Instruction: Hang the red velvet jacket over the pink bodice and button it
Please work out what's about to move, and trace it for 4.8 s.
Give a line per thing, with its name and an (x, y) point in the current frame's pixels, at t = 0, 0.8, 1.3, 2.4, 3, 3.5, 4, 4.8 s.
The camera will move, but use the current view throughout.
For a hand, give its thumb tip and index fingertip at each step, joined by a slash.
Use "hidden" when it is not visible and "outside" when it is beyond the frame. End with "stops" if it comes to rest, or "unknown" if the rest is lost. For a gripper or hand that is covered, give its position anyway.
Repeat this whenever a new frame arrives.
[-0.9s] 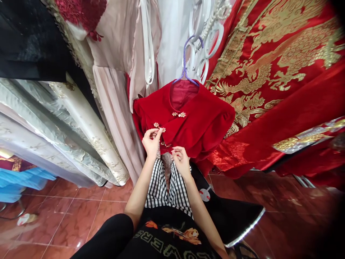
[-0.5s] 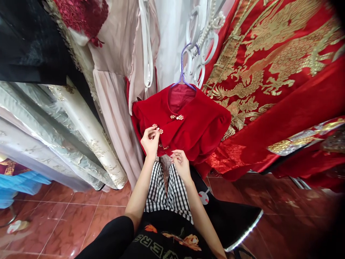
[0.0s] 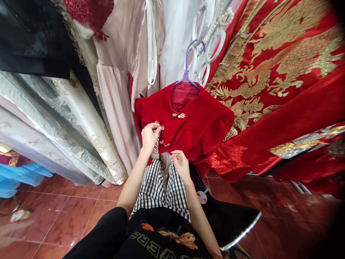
red velvet jacket: (185, 122) (184, 124) (185, 125) (184, 125) (177, 124) (177, 159) (177, 192) (177, 196)
pink embroidered bodice: (165, 162) (165, 162) (165, 162) (165, 162) (182, 140) (172, 142) stops
left hand: (159, 128)/(159, 126) (166, 125)/(165, 123) (180, 118)/(180, 118) (173, 91)/(167, 82) (152, 81)/(152, 86) unknown
right hand: (172, 155)/(172, 154) (169, 156)/(168, 156) (184, 123)/(187, 116) (178, 106)/(189, 101) (207, 94)/(207, 106) (203, 93)/(200, 98) (203, 93)/(199, 97) (213, 105)/(213, 103)

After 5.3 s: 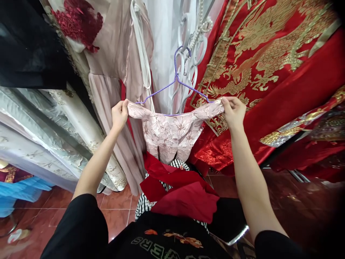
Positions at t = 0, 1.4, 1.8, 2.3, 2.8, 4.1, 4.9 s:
pink embroidered bodice: (170, 132) (179, 139) (178, 140) (173, 140) (166, 139) (167, 137) (171, 137)
left hand: (128, 101)/(131, 107) (153, 100)/(152, 105) (153, 102)/(153, 107) (145, 104)/(145, 108) (119, 112)/(123, 115) (127, 103)/(130, 104) (207, 211)/(199, 180)
right hand: (221, 99)/(219, 101) (239, 108)/(239, 110) (225, 96)/(223, 97) (204, 97)/(201, 97) (201, 98)/(199, 98) (201, 99)/(198, 98) (196, 127)/(197, 114)

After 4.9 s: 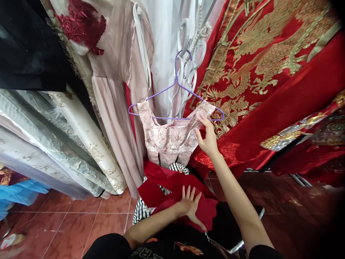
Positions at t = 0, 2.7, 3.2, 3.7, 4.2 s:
red velvet jacket: (178, 196) (178, 111) (177, 114) (178, 112) (181, 116)
pink embroidered bodice: (170, 140) (168, 164) stops
left hand: (207, 218)/(199, 185) (176, 77)/(173, 92) (162, 95)/(157, 95) (135, 99)/(136, 94) (144, 115)/(142, 106)
right hand: (195, 131)/(196, 118) (185, 102)/(181, 103) (201, 105)/(196, 100) (222, 95)/(217, 89) (213, 115)/(218, 102)

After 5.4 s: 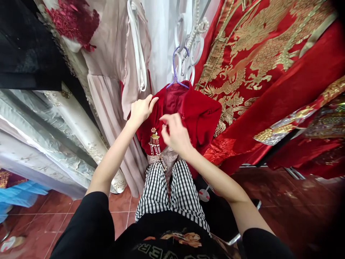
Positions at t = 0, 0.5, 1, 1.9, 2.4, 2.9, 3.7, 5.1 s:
left hand: (157, 98)/(151, 101) (160, 119)/(152, 108) (164, 121)/(161, 120) (162, 119)/(158, 115) (163, 120)/(160, 119) (165, 118)/(164, 117) (166, 117)/(167, 115) (166, 114)/(167, 115)
right hand: (164, 126)/(160, 119) (186, 121)/(187, 116) (178, 121)/(182, 117) (176, 122)/(176, 118) (175, 121)/(176, 118) (169, 118)/(167, 116) (168, 114)/(167, 112) (172, 120)/(178, 114)

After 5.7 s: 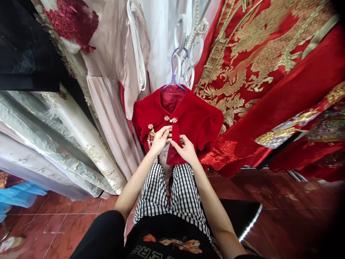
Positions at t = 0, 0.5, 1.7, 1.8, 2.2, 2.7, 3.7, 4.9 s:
left hand: (170, 128)/(174, 128) (155, 131)/(149, 131) (150, 130)/(149, 128) (149, 130)/(148, 128) (152, 132)/(149, 129) (152, 132)/(150, 128) (166, 147)/(164, 143) (150, 146)/(144, 140)
right hand: (171, 141)/(174, 139) (177, 143)/(181, 144) (156, 136)/(155, 132) (155, 133)/(154, 130) (153, 131)/(152, 128) (154, 131)/(153, 128) (168, 145)/(170, 141) (170, 152)/(170, 148)

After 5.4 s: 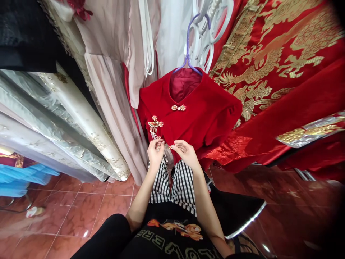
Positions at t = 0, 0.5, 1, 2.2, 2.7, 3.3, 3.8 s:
left hand: (163, 142)/(161, 141) (162, 139)/(161, 139) (163, 142)/(163, 140) (143, 137)/(143, 138) (151, 141)/(153, 138) (161, 142)/(164, 137) (164, 143)/(164, 141)
right hand: (172, 147)/(173, 143) (175, 146)/(176, 139) (169, 143)/(168, 140) (179, 141)/(177, 141) (193, 142)/(193, 142) (168, 142)/(172, 137) (168, 143)/(171, 139)

